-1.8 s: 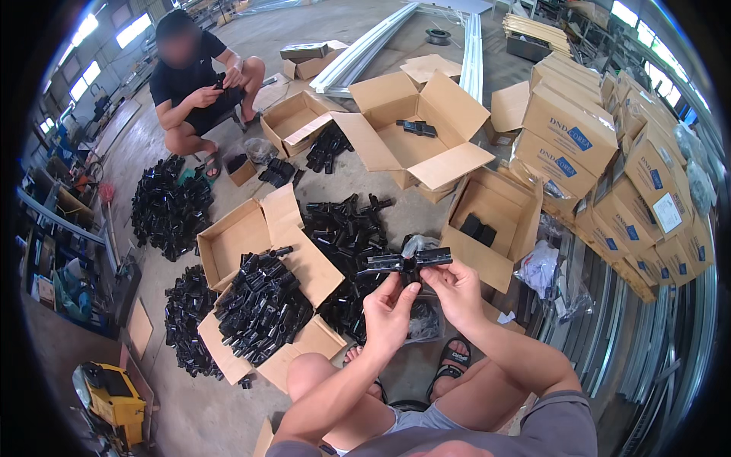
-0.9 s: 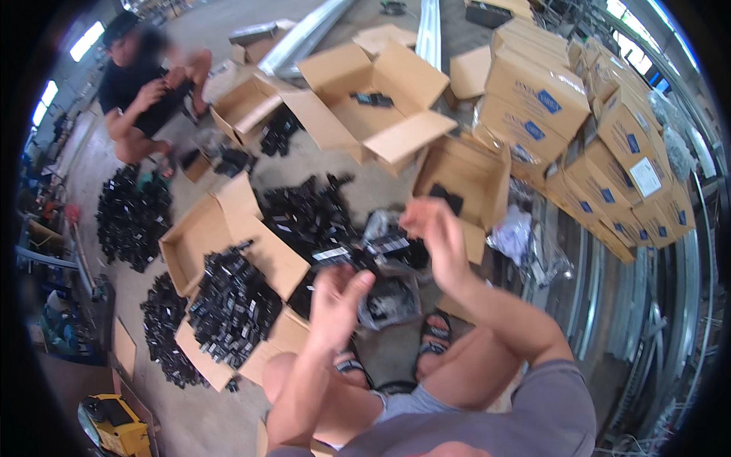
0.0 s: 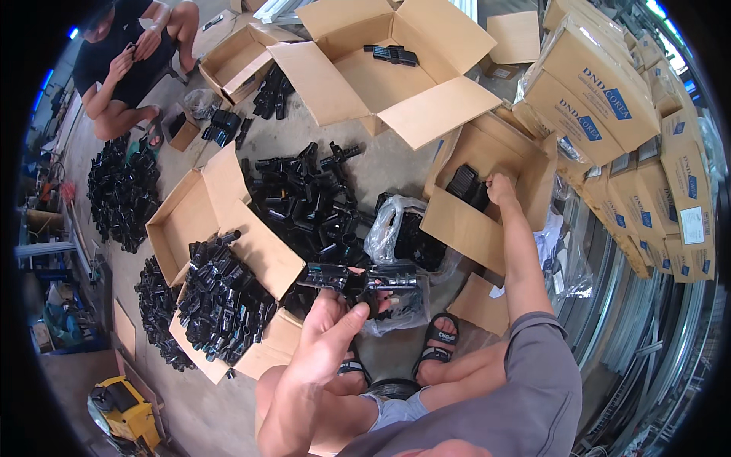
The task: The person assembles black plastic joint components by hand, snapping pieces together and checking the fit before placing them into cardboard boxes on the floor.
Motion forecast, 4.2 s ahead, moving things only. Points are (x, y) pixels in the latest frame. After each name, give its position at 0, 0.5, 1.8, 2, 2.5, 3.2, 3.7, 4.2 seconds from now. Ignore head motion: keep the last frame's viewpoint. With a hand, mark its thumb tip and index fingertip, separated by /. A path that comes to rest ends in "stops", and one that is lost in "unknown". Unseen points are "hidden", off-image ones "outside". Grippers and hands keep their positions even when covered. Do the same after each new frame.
black multi-arm pipe joint: (361, 282) (364, 299) (396, 320) (400, 316) (409, 319) (390, 322) (400, 331) (398, 332)
black joint half-shell: (481, 194) (471, 196) (398, 334) (399, 330) (414, 321) (413, 326) (435, 340) (427, 340)
left hand: (366, 307)/(361, 272) (380, 321)/(371, 292) (393, 331)/(397, 289) (397, 334)/(393, 285) (412, 348)/(388, 281) (400, 325)/(408, 304) (418, 340)/(416, 318) (424, 348)/(416, 322)
right hand: (491, 185)/(489, 182) (492, 200)/(483, 185) (411, 359)/(431, 321) (413, 356)/(433, 324) (428, 338)/(427, 317) (416, 346)/(417, 335) (439, 331)/(435, 298) (435, 331)/(432, 299)

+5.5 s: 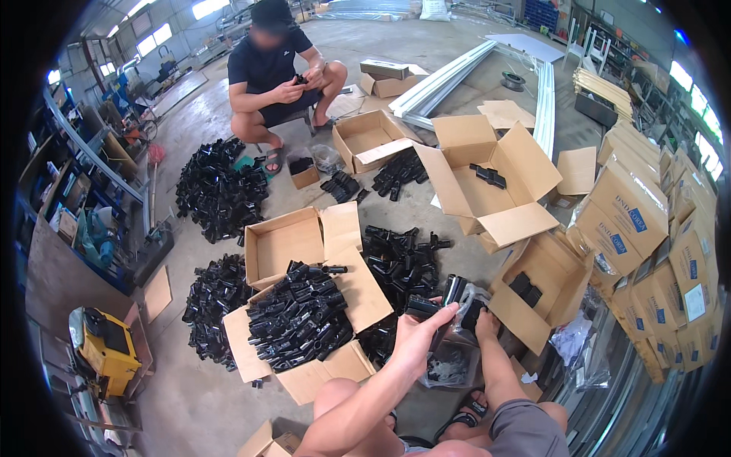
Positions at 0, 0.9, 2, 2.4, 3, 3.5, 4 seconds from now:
black multi-arm pipe joint: (440, 306) (438, 301) (458, 314) (457, 318) (468, 326) (471, 334) (461, 335)
black joint half-shell: (452, 296) (445, 297) (475, 307) (473, 309) (479, 318) (482, 322) (474, 322)
left hand: (452, 307)/(446, 300) (439, 292)/(449, 293) (471, 327)/(461, 306) (471, 329)/(462, 309) (475, 344)/(466, 312) (454, 334)/(472, 322) (452, 321)/(467, 319)
right hand: (484, 312)/(486, 307) (473, 301)/(476, 294) (482, 315)/(480, 304) (479, 316)/(475, 305) (488, 313)/(474, 319) (493, 311)/(480, 322) (487, 321)/(474, 323)

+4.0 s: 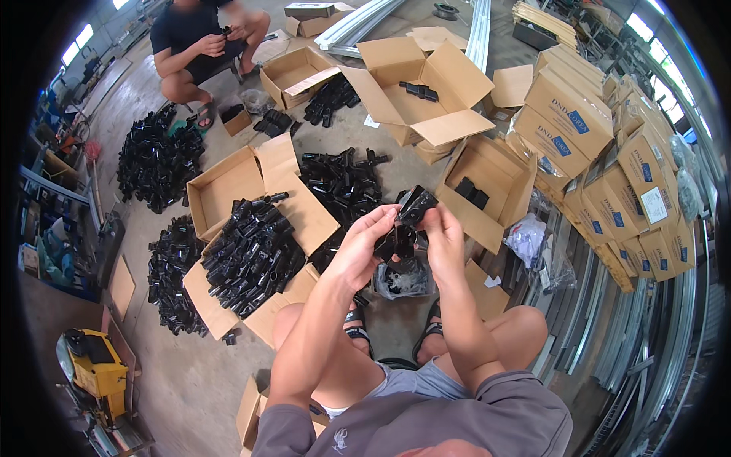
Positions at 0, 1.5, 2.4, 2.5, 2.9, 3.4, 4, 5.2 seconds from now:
black multi-arm pipe joint: (404, 225) (387, 204) (393, 216) (400, 224) (411, 240) (425, 232) (428, 229) (434, 231)
black joint half-shell: (415, 209) (387, 182) (400, 200) (409, 207) (422, 235) (431, 220) (434, 214) (440, 217)
left hand: (392, 210)/(408, 209) (372, 197)/(379, 183) (379, 211)/(403, 210) (382, 216)/(407, 217) (404, 226)/(417, 229) (411, 223)/(418, 223) (415, 227)/(413, 215) (416, 227)/(421, 220)
right hand: (427, 205)/(415, 213) (404, 290)/(404, 282) (449, 207)/(445, 198) (447, 213)/(444, 203) (439, 231)/(433, 222) (444, 237)/(441, 228) (449, 233)/(447, 224) (448, 225)/(442, 224)

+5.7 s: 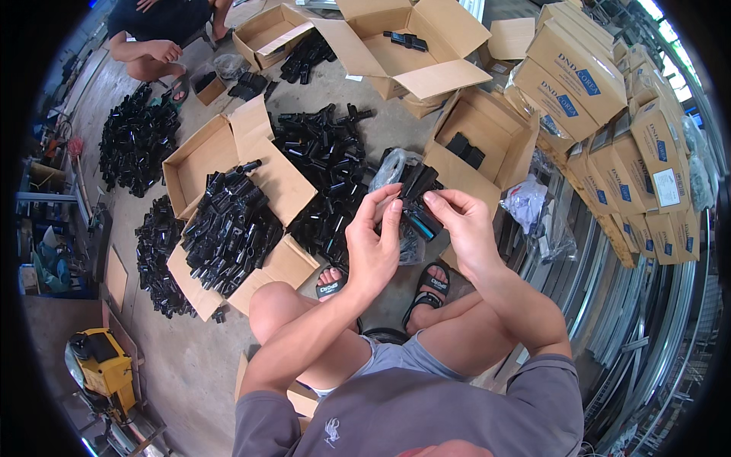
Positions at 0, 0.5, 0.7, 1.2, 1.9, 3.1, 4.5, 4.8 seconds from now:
black multi-arm pipe joint: (416, 202) (417, 202) (417, 202) (417, 201) (408, 201) (407, 199) (432, 231) (431, 230)
black joint half-shell: (421, 186) (424, 186) (424, 186) (423, 186) (413, 185) (412, 183) (441, 224) (441, 218)
left hand: (397, 202)/(396, 191) (401, 205)/(397, 190) (399, 204)/(397, 190) (413, 204)/(405, 190) (405, 202)/(395, 190) (405, 203)/(393, 193) (440, 254)/(425, 217) (436, 261)/(419, 224)
right hand: (429, 197)/(422, 194) (429, 198)/(422, 199) (429, 197)/(422, 202) (426, 203)/(425, 202) (420, 202)/(415, 201) (420, 201)/(418, 197) (443, 179)/(446, 195) (452, 177)/(449, 193)

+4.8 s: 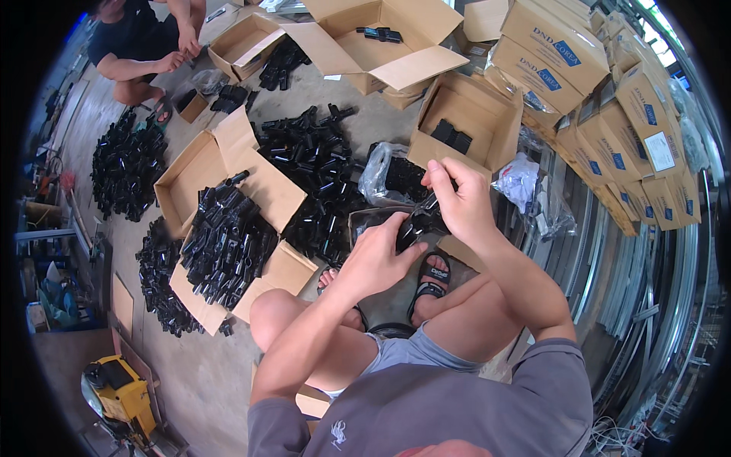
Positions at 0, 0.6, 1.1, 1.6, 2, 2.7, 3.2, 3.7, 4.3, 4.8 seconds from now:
black multi-arm pipe joint: (419, 219) (407, 198) (400, 187) (399, 192) (396, 193) (395, 193) (362, 179) (357, 165) (363, 153) (363, 184)
black joint half-shell: (428, 207) (416, 176) (410, 168) (410, 175) (408, 176) (407, 176) (374, 159) (370, 140) (379, 135) hidden
left hand: (428, 251)/(408, 216) (405, 224)/(396, 209) (403, 217)/(382, 206) (411, 228)/(382, 208) (409, 227)/(380, 210) (405, 227)/(380, 212) (367, 205)/(345, 191) (358, 185)/(343, 180) (359, 176)/(328, 162) (362, 199)/(334, 183)
right hand: (433, 164)/(433, 180) (431, 168)/(436, 144) (409, 202)/(403, 195) (409, 204)/(400, 198) (406, 205)/(397, 199) (407, 205)/(399, 198) (422, 167)/(408, 177) (412, 183)/(416, 176) (419, 182)/(422, 172) (385, 176)/(385, 159)

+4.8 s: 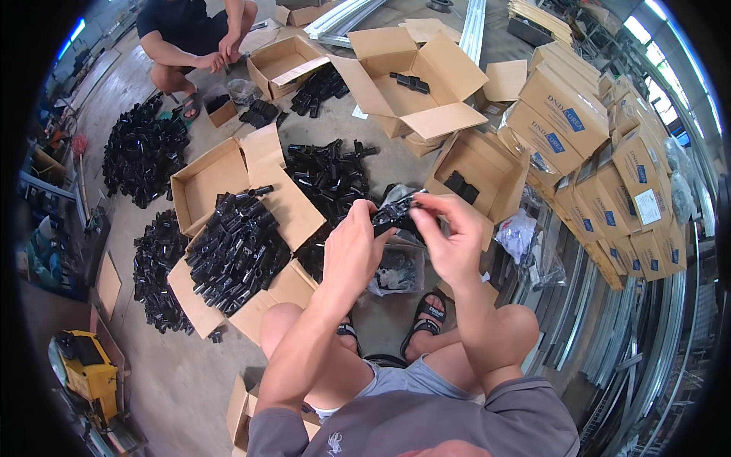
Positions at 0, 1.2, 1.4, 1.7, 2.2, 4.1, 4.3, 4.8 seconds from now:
black multi-arm pipe joint: (397, 215) (419, 223) (421, 224) (427, 231) (431, 238) (430, 239) (429, 235) (445, 240)
black joint half-shell: hidden (436, 211) (439, 214) (443, 221) (447, 223) (437, 221) (432, 217) (453, 216)
left hand: (391, 229)/(370, 211) (417, 237)/(399, 216) (414, 231)/(411, 215) (413, 229)/(415, 219) (414, 243)/(415, 229) (422, 257)/(419, 252) (418, 254)/(413, 247) (435, 258)/(428, 248)
right hand: (419, 211)/(422, 197) (431, 228)/(423, 217) (432, 235)/(419, 242) (437, 240)/(429, 247) (445, 248)/(434, 242) (445, 237)/(438, 240) (446, 243)/(437, 238) (461, 250)/(442, 230)

